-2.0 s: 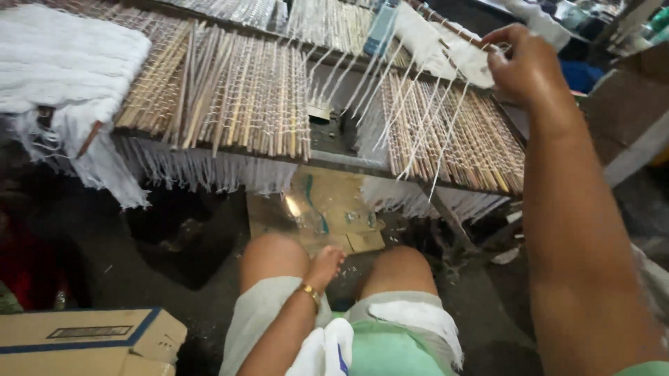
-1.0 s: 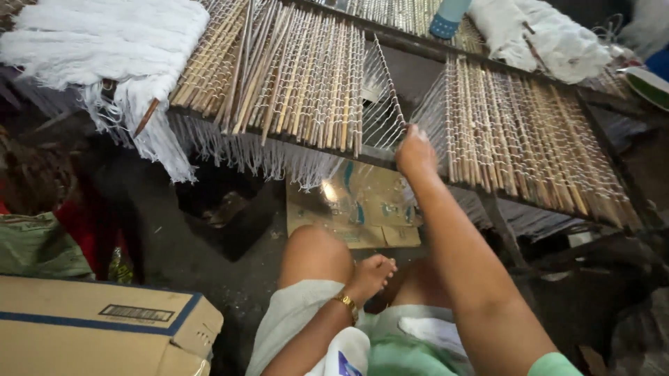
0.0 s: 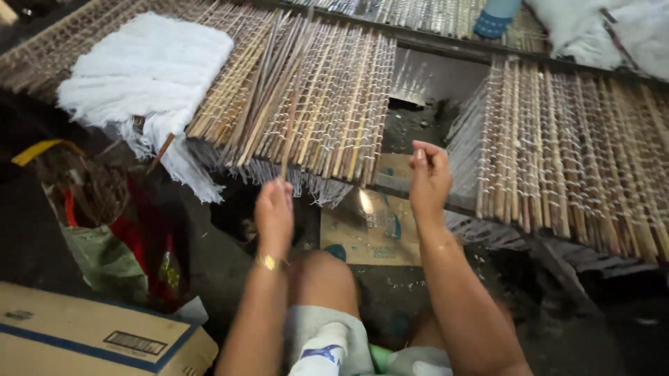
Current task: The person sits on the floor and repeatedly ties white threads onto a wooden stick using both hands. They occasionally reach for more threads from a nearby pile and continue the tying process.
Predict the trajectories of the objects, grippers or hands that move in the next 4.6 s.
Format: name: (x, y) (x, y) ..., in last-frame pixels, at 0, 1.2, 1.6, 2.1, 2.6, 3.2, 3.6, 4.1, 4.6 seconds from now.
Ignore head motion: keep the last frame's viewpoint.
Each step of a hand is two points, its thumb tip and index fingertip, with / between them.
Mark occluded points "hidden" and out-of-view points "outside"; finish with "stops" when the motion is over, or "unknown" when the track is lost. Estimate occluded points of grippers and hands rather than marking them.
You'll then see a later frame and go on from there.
reddish-brown wooden stick: (296, 99) outside outside outside outside outside (434, 336) (456, 344) (432, 333)
small bundle of white threads: (431, 369) outside outside (433, 370) (397, 371) (386, 368) outside outside outside
left hand: (281, 184)/(293, 191) outside outside/(444, 374) (436, 339)/(447, 325) (386, 290)/(388, 267) (380, 296)/(395, 272) (439, 344)/(450, 331) (386, 305)/(409, 288) (419, 333)/(431, 324)
right hand: (418, 152)/(414, 141) outside outside outside outside outside outside outside outside

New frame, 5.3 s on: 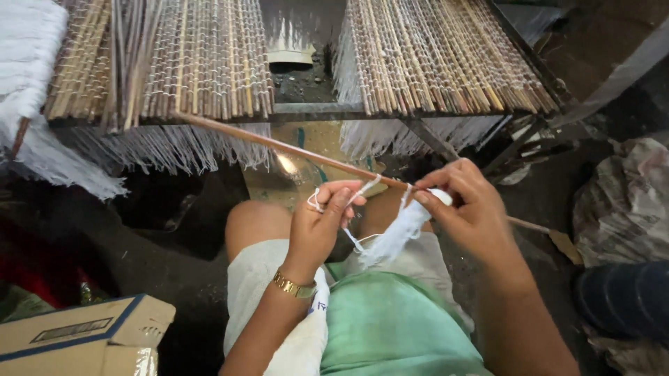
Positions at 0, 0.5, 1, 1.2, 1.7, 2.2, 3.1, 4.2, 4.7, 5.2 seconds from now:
reddish-brown wooden stick: (368, 175) (429, 213) (428, 215) (411, 214) (338, 169) (305, 172) (330, 172) (356, 170) (347, 167) (343, 166)
small bundle of white threads: (402, 230) (463, 247) (458, 246) (443, 249) (383, 208) (378, 219) (392, 222) stops
left hand: (343, 187)/(356, 184) (250, 172)/(258, 153) (263, 177)/(257, 154) (278, 183)/(228, 160) (373, 189)/(366, 171) (379, 195)/(379, 193) (388, 210)/(384, 202) (322, 174)/(314, 175) (351, 184)/(345, 186) (319, 179)/(325, 183)
right hand: (418, 195)/(427, 194) (483, 221)/(491, 215) (470, 221)/(479, 218) (446, 222)/(452, 221) (407, 167)/(394, 177) (400, 180)/(400, 190) (392, 192)/(403, 194) (412, 186)/(410, 182) (400, 185)/(407, 182) (399, 186)/(406, 182)

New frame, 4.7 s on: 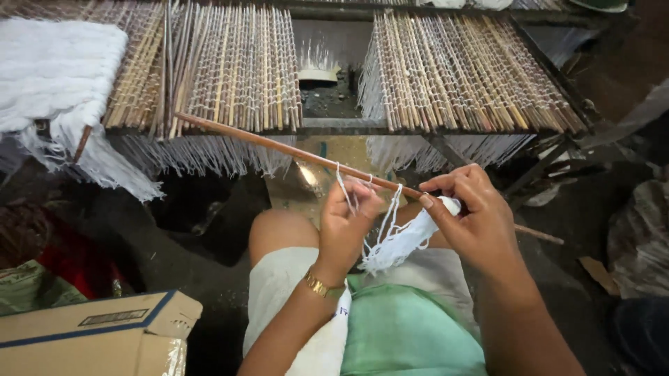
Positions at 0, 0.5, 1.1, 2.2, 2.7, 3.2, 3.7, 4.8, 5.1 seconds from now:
reddish-brown wooden stick: (371, 179) (367, 177) (382, 182) (422, 168) (428, 109) (362, 165) (322, 154) (303, 147) (304, 155)
small bundle of white threads: (408, 236) (411, 235) (393, 229) (431, 217) (466, 190) (405, 228) (414, 214) (405, 226) (403, 222)
left hand: (374, 194)/(368, 196) (344, 189)/(349, 192) (302, 170)/(311, 182) (278, 167)/(288, 170) (327, 195)/(339, 199) (347, 159)/(362, 155) (410, 193)/(406, 187) (411, 200)/(398, 204) (401, 190)/(403, 195)
right hand: (422, 197)/(429, 195) (421, 199)/(428, 194) (412, 196)/(411, 186) (452, 179)/(455, 170) (481, 122)/(491, 111) (449, 185)/(443, 178) (428, 192)/(432, 178) (424, 186)/(436, 197) (420, 191)/(436, 198)

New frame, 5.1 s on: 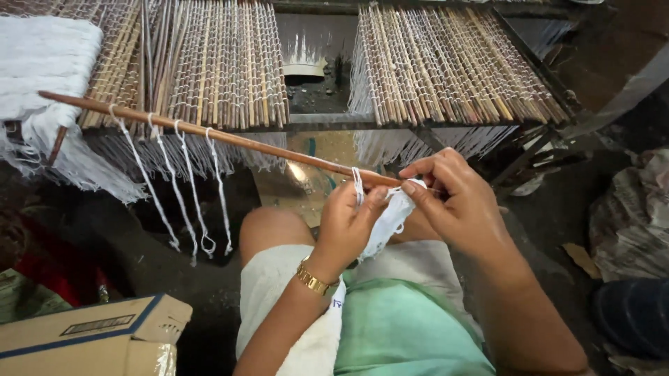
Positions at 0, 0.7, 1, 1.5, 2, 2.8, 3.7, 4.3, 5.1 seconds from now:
reddish-brown wooden stick: (287, 155) (312, 158) (312, 150) (316, 153) (370, 121) (396, 130) (323, 148) (266, 132) (261, 124)
small bundle of white threads: (390, 219) (405, 221) (398, 227) (389, 223) (432, 194) (452, 202) (394, 220) (402, 223) (402, 220)
left hand: (387, 187)/(389, 192) (319, 169)/(331, 176) (331, 168)/(329, 170) (272, 161)/(286, 167) (279, 172)/(299, 195) (305, 135)/(307, 98) (380, 167)/(396, 163) (361, 175)/(373, 183) (396, 191)/(399, 187)
right hand: (405, 188)/(422, 194) (422, 187)/(452, 207) (416, 185)/(419, 180) (405, 186)/(402, 175) (449, 147)/(453, 137) (474, 155)/(480, 145) (435, 186)/(420, 177) (419, 187)/(421, 188) (409, 188)/(416, 190)

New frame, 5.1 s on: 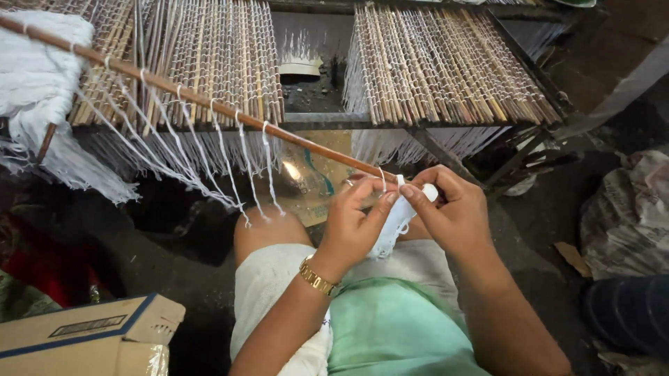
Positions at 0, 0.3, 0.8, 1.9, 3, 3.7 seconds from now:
reddish-brown wooden stick: (256, 123) (256, 119) (258, 127) (257, 125) (285, 135) (280, 137)
left hand: (391, 191)/(394, 187) (396, 193)/(383, 182) (352, 178)/(360, 180) (398, 199)/(395, 186) (356, 175)/(345, 171) (363, 178)/(357, 172)
right hand: (405, 188)/(412, 190) (413, 187)/(420, 192) (409, 184)/(421, 195) (423, 172)/(413, 194) (424, 186)/(425, 193) (413, 185)/(414, 185)

